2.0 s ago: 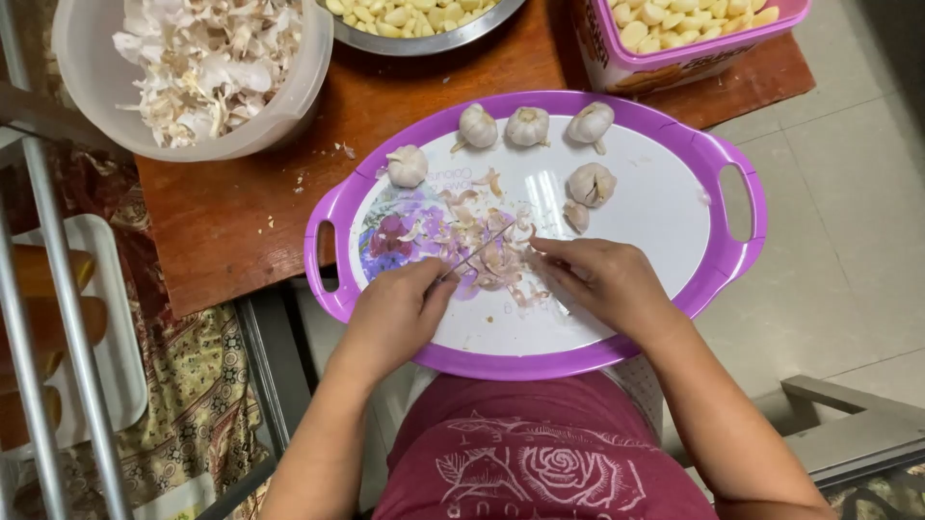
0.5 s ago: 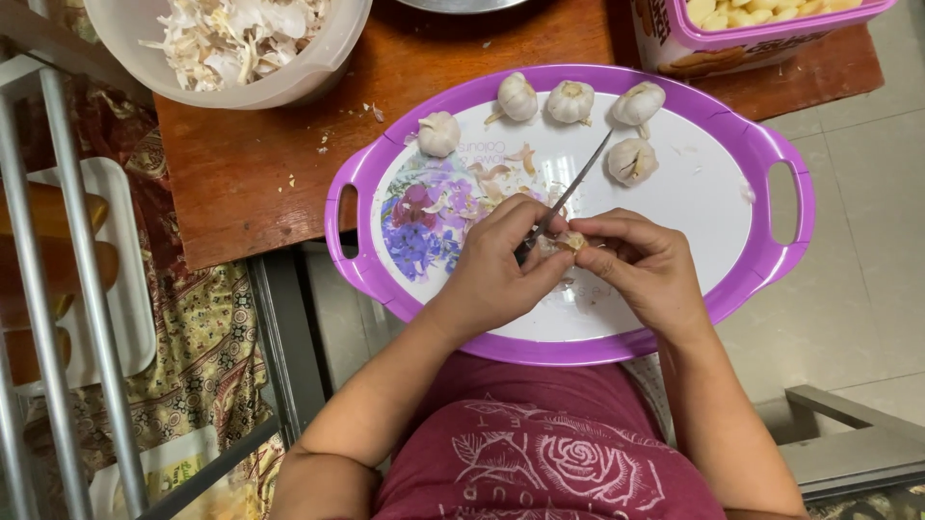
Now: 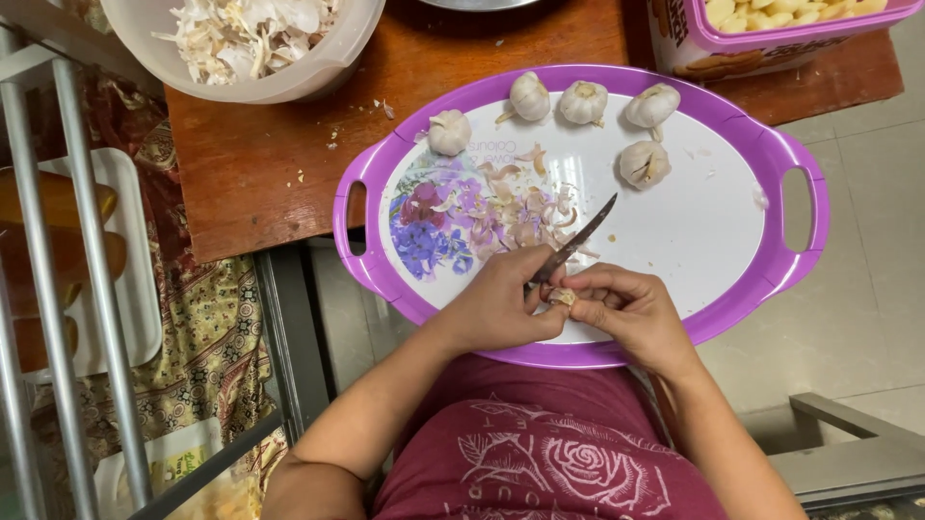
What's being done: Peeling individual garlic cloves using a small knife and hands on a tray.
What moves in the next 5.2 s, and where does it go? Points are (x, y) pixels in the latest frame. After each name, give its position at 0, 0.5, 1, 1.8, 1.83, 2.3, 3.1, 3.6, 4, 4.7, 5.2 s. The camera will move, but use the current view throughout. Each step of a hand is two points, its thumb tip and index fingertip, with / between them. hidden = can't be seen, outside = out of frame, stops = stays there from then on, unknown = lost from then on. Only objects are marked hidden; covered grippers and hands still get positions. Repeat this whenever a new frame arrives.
small knife with dark handle: (567, 250) (550, 203) (614, 238) (615, 258) (615, 258) (609, 253) (596, 238) (544, 272) (554, 216) (608, 255) (613, 261)
pale garlic clove: (565, 296) (593, 233) (610, 234) (619, 244) (618, 244) (613, 242) (605, 235) (624, 214) (619, 220) (610, 237) (618, 240)
brown-skinned garlic clove: (556, 296) (537, 239) (532, 207) stops
left hand: (563, 313)/(556, 290) (546, 246)/(535, 230) (592, 264)/(610, 218) (597, 281)/(613, 242) (599, 280)/(615, 240) (597, 271)/(609, 240) (585, 255)/(598, 237) (556, 230)/(560, 207) (551, 233)/(554, 193) (602, 271)/(607, 224) (602, 279)/(620, 239)
right hand: (561, 310)/(562, 285) (584, 243)/(594, 219) (609, 240)/(613, 216) (611, 248)/(614, 220) (611, 249)/(614, 221) (605, 247)/(611, 222) (597, 251)/(614, 213) (631, 224)/(634, 195) (625, 227)/(624, 196) (614, 241)/(618, 225) (617, 245)/(627, 226)

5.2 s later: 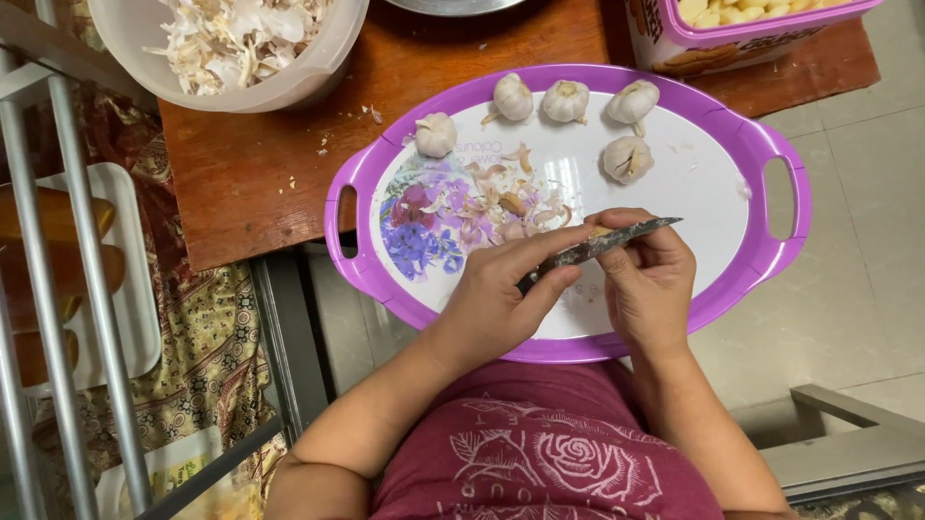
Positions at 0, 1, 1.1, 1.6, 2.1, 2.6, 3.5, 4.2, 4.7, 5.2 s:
small knife with dark handle: (588, 250) (587, 257) (587, 257) (590, 250) (587, 250) (583, 246) (552, 231) (589, 264) (584, 256) (575, 251)
left hand: (579, 268)/(594, 228) (580, 274)/(590, 242) (579, 272)/(589, 240) (572, 269)/(586, 247) (581, 268)/(588, 240) (576, 267)/(583, 240) (544, 253)/(550, 227) (576, 284)/(582, 231) (577, 274)/(597, 231) (572, 265)/(594, 223)
right hand: (597, 237)/(607, 218) (593, 256)/(633, 200) (593, 256)/(635, 199) (600, 253)/(621, 227) (592, 252)/(618, 202) (584, 252)/(604, 203) (628, 241)/(609, 212) (583, 256)/(603, 221) (586, 258)/(603, 221) (588, 267)/(615, 208)

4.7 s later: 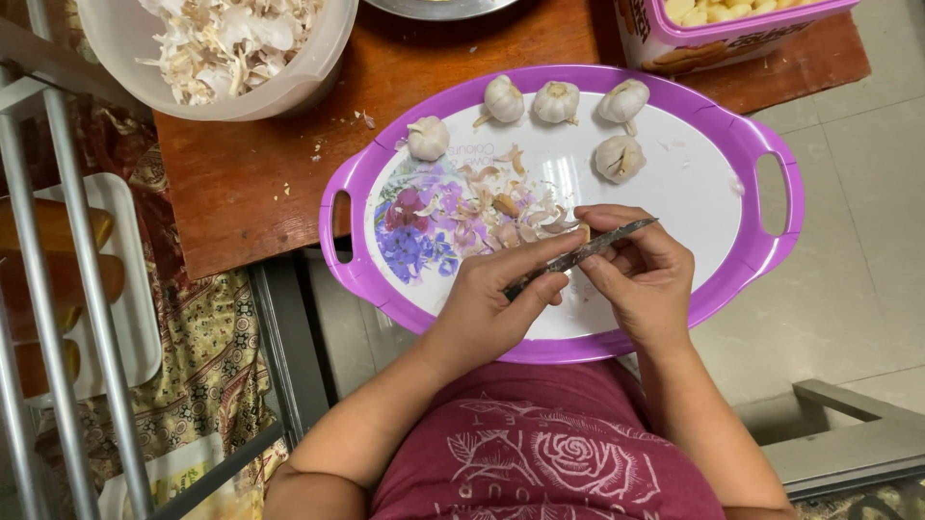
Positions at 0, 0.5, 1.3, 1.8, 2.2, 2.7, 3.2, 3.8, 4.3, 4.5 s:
small knife with dark handle: (574, 257) (565, 252) (572, 266) (575, 256) (559, 241) (571, 257) (529, 239) (560, 248) (544, 249) (544, 253)
left hand: (567, 276)/(586, 232) (562, 267)/(583, 224) (568, 276)/(592, 230) (564, 270)/(590, 231) (549, 260)/(566, 224) (567, 269)/(587, 228) (523, 254)/(532, 204) (555, 261)/(575, 227) (537, 257)/(553, 236) (536, 259)/(556, 238)
right hand: (578, 259)/(595, 221) (581, 267)/(607, 208) (581, 268)/(603, 210) (585, 263)/(607, 209) (591, 261)/(598, 227) (580, 249)/(586, 230) (585, 238)/(595, 224) (580, 246)/(598, 237) (582, 240)/(585, 218) (581, 239)/(578, 218)

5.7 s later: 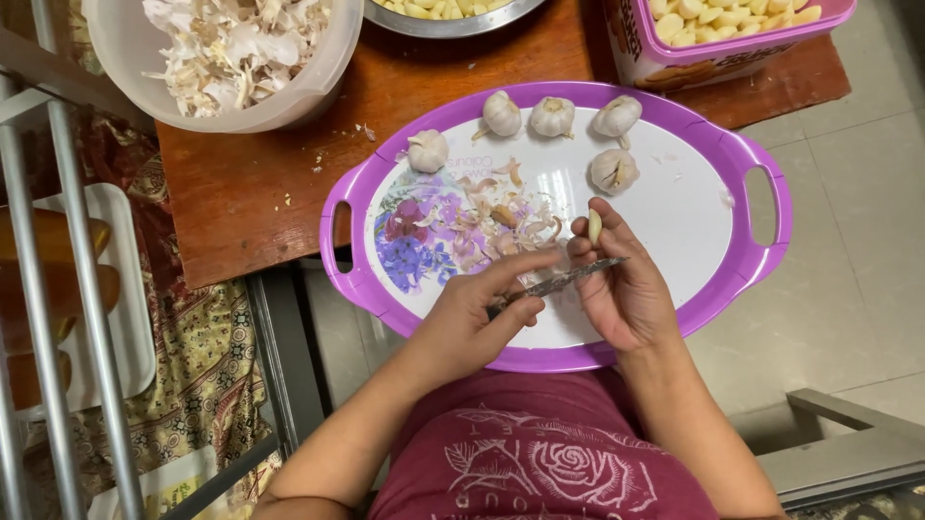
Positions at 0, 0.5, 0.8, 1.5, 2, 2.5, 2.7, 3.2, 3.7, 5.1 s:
small knife with dark handle: (549, 286) (568, 266) (546, 239) (573, 280) (576, 275) (569, 270) (572, 268) (560, 266) (557, 268) (538, 254)
pale garlic clove: (594, 227) (584, 236) (589, 242) (586, 255) (584, 258) (584, 243) (586, 245) (589, 239) (589, 251) hidden
brown-skinned garlic clove: (504, 217) (504, 217) (504, 217) (504, 217) (504, 217) (504, 217) (504, 217) (504, 217) (504, 217) (550, 238)
left hand: (546, 300)/(567, 248) (559, 282)/(580, 240) (530, 257)/(556, 216) (553, 299)/(570, 245) (545, 294)/(575, 259) (550, 291)/(566, 241) (556, 287)/(578, 238) (551, 285)/(562, 236) (553, 284)/(569, 248) (528, 274)/(538, 226)
right hand: (601, 235)/(594, 205) (593, 247)/(581, 218) (592, 251)/(578, 220) (601, 268)/(580, 230) (599, 270)/(578, 238) (588, 263)/(586, 218) (590, 265)/(590, 224) (595, 253)/(600, 222) (592, 262)/(600, 238) (547, 251)/(555, 222)

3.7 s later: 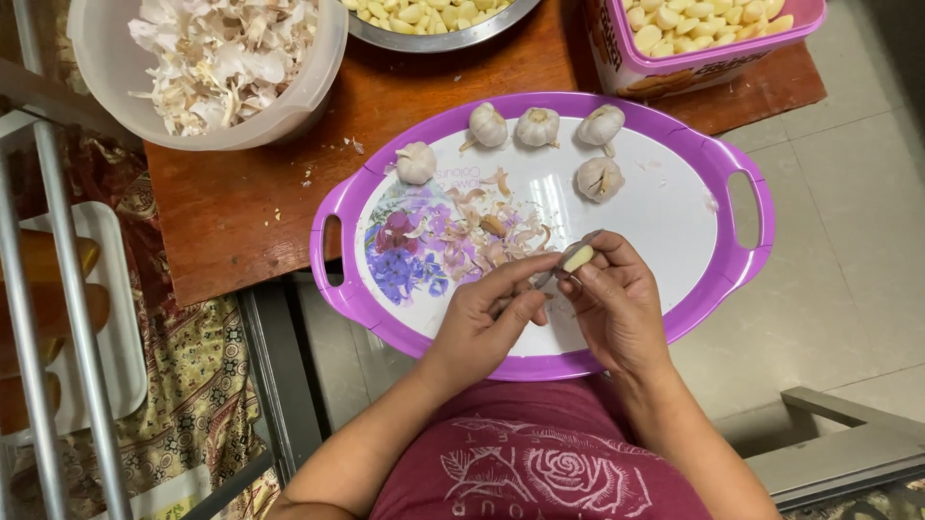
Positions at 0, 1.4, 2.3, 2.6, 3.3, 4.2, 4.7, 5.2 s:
small knife with dark handle: (546, 277) (526, 265) (564, 277) (565, 283) (565, 283) (551, 266) stops
brown-skinned garlic clove: (493, 225) (535, 248) (573, 247) (570, 252) (566, 251) (579, 251) (575, 241) (568, 240)
left hand: (542, 293)/(557, 257) (518, 285)/(525, 237) (543, 298)/(561, 257) (546, 303)/(567, 258) (543, 303)/(563, 255) (541, 274)/(570, 236) (539, 277)/(558, 240) (543, 278)/(564, 226)
right hand: (581, 270)/(588, 246) (536, 260)/(543, 232) (581, 259)/(568, 207) (578, 263)/(562, 215) (567, 292)/(563, 229) (579, 268)/(582, 220) (578, 252)/(581, 218) (573, 250)/(576, 213)

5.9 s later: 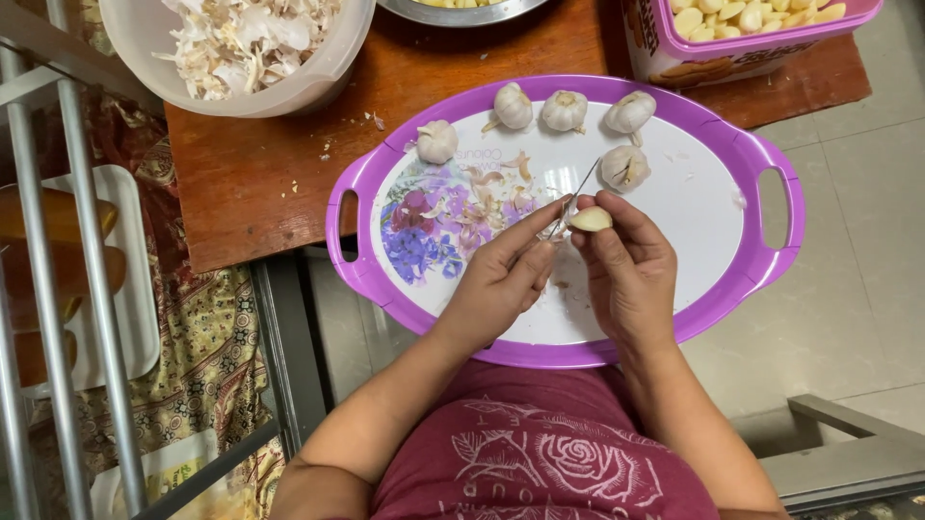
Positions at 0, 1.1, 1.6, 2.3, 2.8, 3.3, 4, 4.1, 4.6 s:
small knife with dark handle: (558, 224) (591, 257) (591, 252) (588, 236) (544, 221) (526, 221) (576, 247) (577, 247) (566, 243)
brown-skinned garlic clove: (590, 220) (587, 235) (590, 234) (580, 225) (590, 227) (599, 222) (592, 231) (590, 232) (585, 239)
left hand: (545, 247)/(564, 205) (569, 278)/(586, 212) (565, 279)/(583, 220) (561, 257)/(587, 223) (538, 238)/(552, 199) (518, 237)/(529, 191) (562, 263)/(586, 219) (560, 262)/(583, 225) (560, 260)/(579, 211)
right hand: (600, 232)/(602, 198) (588, 244)/(602, 214) (569, 253)/(590, 212) (569, 244)/(588, 208) (581, 240)/(595, 202) (593, 233)/(610, 205) (579, 253)/(595, 224) (581, 252)/(597, 228) (585, 246)/(595, 224)

